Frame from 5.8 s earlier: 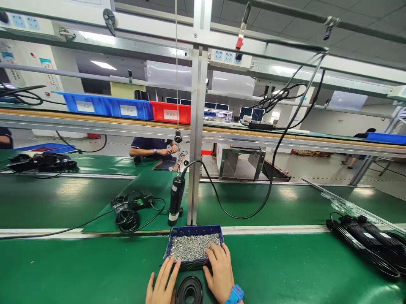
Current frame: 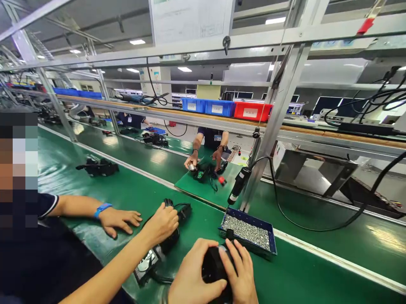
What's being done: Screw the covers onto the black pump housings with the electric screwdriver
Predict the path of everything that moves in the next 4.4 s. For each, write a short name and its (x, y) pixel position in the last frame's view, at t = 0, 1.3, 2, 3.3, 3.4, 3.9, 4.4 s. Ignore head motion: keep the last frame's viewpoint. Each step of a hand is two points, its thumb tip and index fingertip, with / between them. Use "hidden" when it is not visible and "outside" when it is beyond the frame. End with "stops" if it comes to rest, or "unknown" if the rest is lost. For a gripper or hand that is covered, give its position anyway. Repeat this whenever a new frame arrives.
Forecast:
black pump housing with cable: (214, 266) (243, 254) stops
left hand: (217, 280)/(219, 249) (241, 228)/(238, 228) (226, 236)/(228, 236) (237, 252)/(235, 253) (236, 251)/(234, 253) (236, 245)/(234, 249) (236, 245)/(234, 251)
right hand: (218, 278)/(221, 253) (250, 275)/(244, 248) (252, 239)/(253, 242) (268, 252)/(268, 250) (266, 258)/(266, 257) (262, 263)/(254, 259) (265, 267)/(253, 261)

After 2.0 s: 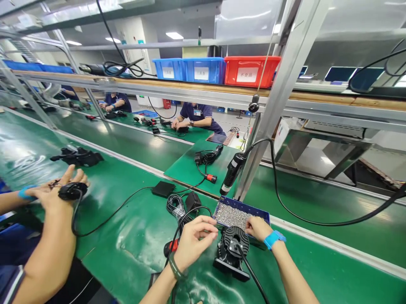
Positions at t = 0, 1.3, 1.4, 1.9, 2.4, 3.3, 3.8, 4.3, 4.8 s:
left hand: (214, 232)/(217, 231) (226, 250)/(223, 251) (224, 249)/(222, 252) (224, 245)/(222, 248) (223, 246)/(222, 251) (236, 220)/(232, 214) (234, 218)/(231, 212) (234, 217)/(230, 214) (227, 213)/(226, 210)
right hand: (245, 227)/(246, 230) (261, 250)/(261, 248) (258, 257)/(259, 257) (253, 263)/(244, 260) (256, 266)/(243, 260) (243, 229)/(249, 233) (255, 220)/(253, 224) (245, 223)/(244, 229) (247, 235)/(241, 234)

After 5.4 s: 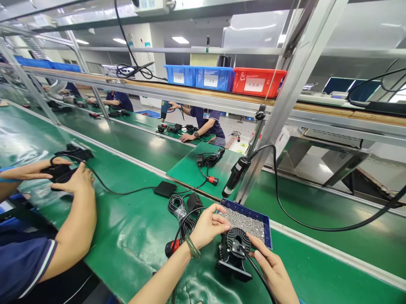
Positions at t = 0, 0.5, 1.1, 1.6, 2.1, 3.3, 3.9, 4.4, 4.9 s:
black pump housing with cable: (235, 252) (236, 251) (236, 252) (237, 252) (237, 253) (243, 254) (247, 252) stops
black electric screwdriver: (236, 177) (236, 177) (268, 190) (310, 209) (301, 212) (260, 195) (272, 201) (249, 183) (245, 187)
left hand: (232, 229)/(224, 214) (227, 236)/(228, 220) (242, 283)/(234, 231) (240, 278)/(236, 236) (242, 280)/(236, 237) (247, 286)/(240, 238) (253, 282)/(241, 238) (256, 268)/(241, 242) (255, 267)/(242, 243)
right hand: (252, 251)/(245, 235) (254, 234)/(245, 224) (257, 184)/(262, 175) (368, 202)/(286, 188) (368, 219)/(273, 199) (301, 194)/(238, 191) (340, 201)/(252, 187) (288, 177)/(235, 174) (287, 183)/(232, 185)

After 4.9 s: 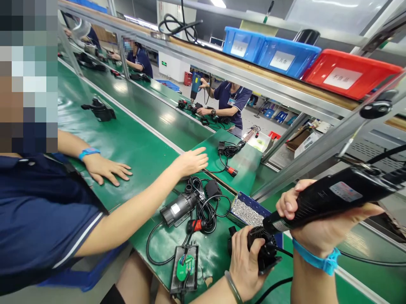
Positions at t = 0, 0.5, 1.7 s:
black pump housing with cable: (263, 248) (263, 244) (257, 242)
black electric screwdriver: (324, 198) outside (386, 232)
left hand: (271, 264)/(264, 240) (273, 256)/(269, 228) (258, 253)/(268, 237)
right hand: outside/(298, 191) outside/(381, 200) outside/(334, 221)

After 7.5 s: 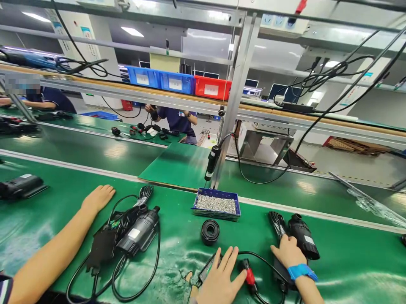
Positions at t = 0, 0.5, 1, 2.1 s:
black pump housing with cable: (138, 232) (142, 233) (155, 239) (214, 227)
left hand: (240, 280)/(245, 269) (140, 252)/(145, 235) (150, 246)/(146, 231) (146, 239)/(151, 212)

